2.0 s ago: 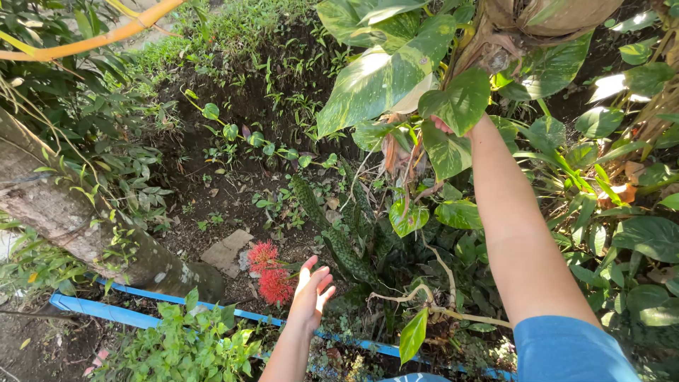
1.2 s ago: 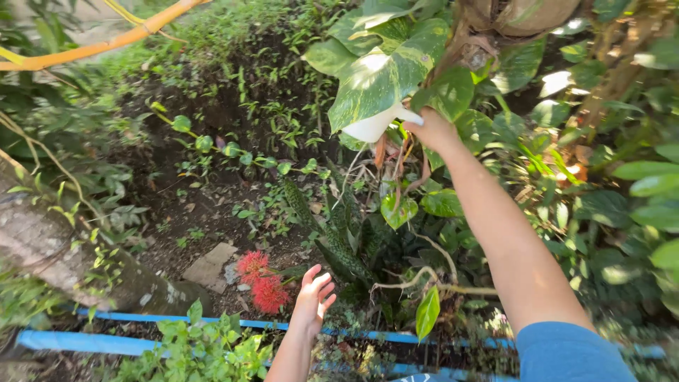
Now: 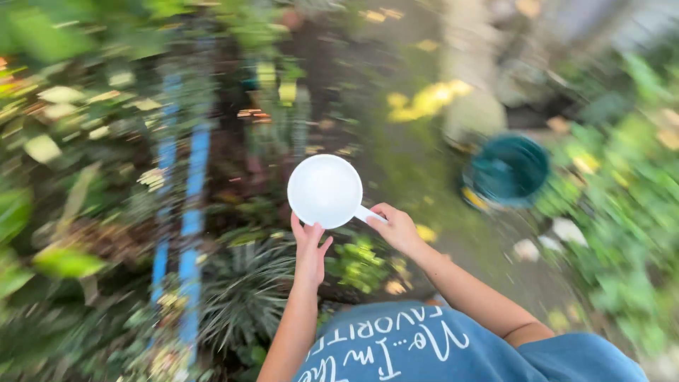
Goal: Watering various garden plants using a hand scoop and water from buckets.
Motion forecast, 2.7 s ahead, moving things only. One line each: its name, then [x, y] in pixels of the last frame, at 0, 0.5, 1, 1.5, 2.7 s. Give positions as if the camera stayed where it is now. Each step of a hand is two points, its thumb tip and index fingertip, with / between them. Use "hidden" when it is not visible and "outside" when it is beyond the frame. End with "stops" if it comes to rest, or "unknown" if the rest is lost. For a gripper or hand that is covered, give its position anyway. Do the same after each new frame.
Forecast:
white plastic water scoop: [326, 192] [511, 199] [530, 176] [500, 166] [340, 219]
left hand: [317, 224]/[297, 210] [465, 224]/[452, 212] [449, 197]/[439, 191] [439, 210]/[429, 205] [381, 361]/[366, 358]
right hand: [370, 219]/[372, 214] [511, 241]/[517, 238] [513, 208]/[524, 200] [495, 182]/[497, 185] [403, 232]/[396, 228]

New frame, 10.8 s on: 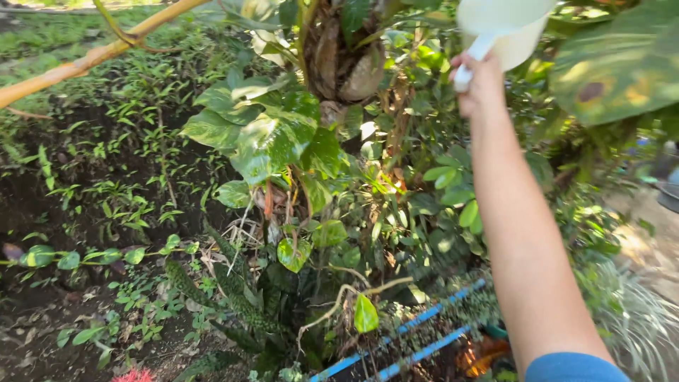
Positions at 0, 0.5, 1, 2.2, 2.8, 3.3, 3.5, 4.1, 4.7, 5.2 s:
white plastic water scoop: [505, 25] [489, 129] [494, 301] outside outside outside outside outside outside outside
right hand: [467, 52]/[472, 46] [476, 171]/[471, 164] outside/[506, 368] outside outside outside outside outside outside outside

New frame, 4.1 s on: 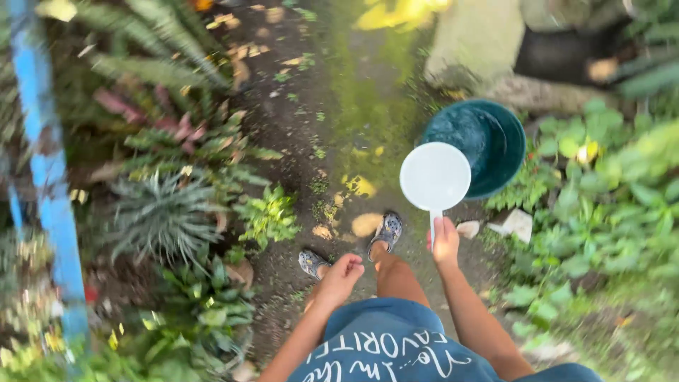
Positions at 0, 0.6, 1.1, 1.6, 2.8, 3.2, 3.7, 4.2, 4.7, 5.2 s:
white plastic water scoop: [435, 177] [226, 262] outside outside outside outside outside [112, 365] [106, 377] outside
left hand: [363, 268]/[362, 263] [201, 326]/[212, 301] outside outside outside outside outside outside outside outside
right hand: [439, 218]/[432, 227] [268, 293]/[274, 297] outside outside outside outside/[135, 374] outside/[145, 377] [136, 367]/[140, 357] [129, 376]/[134, 366] outside

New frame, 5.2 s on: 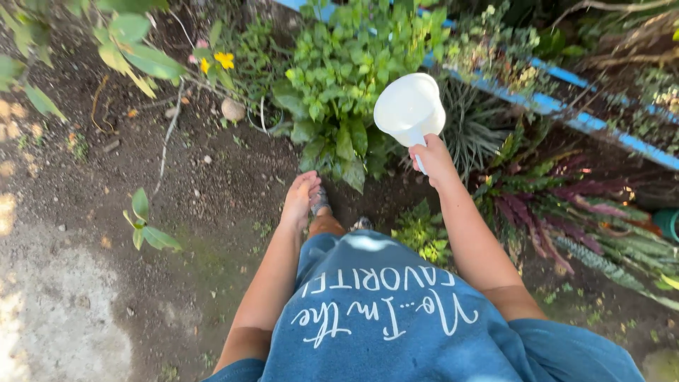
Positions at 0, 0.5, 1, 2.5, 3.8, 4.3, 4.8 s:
white plastic water scoop: [410, 108] outside outside outside outside outside outside
left hand: [310, 179]/[314, 172] [296, 124]/[301, 122] [261, 87]/[266, 87] [309, 42]/[314, 42] [351, 19]/[351, 18] [352, 20]/[351, 20] [357, 18]/[355, 18]
right hand: [411, 149]/[413, 144] [401, 44]/[403, 35] outside outside outside outside outside

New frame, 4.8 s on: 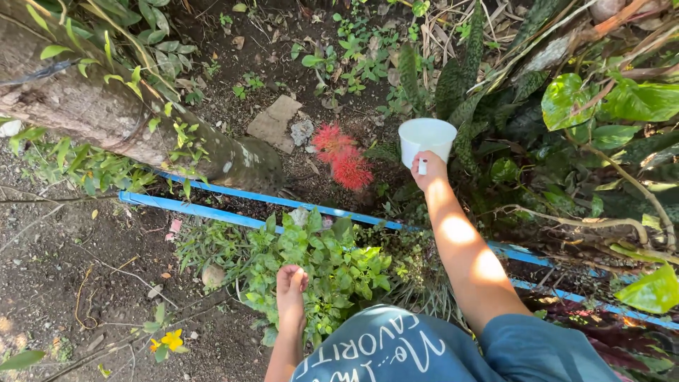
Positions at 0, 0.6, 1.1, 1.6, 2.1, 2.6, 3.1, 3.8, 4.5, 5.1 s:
white plastic water scoop: [426, 142] [412, 131] [429, 138] [416, 129] [454, 247] outside outside outside outside outside
left hand: [300, 270]/[298, 269] [301, 274]/[300, 271] [301, 276]/[299, 273] [297, 276]/[295, 275] [296, 321]/[295, 317] outside outside outside outside outside
right hand: [421, 152]/[422, 152] [403, 156]/[408, 151] [403, 167]/[415, 158] [393, 170]/[404, 153] [428, 305]/[431, 279] outside outside outside outside outside

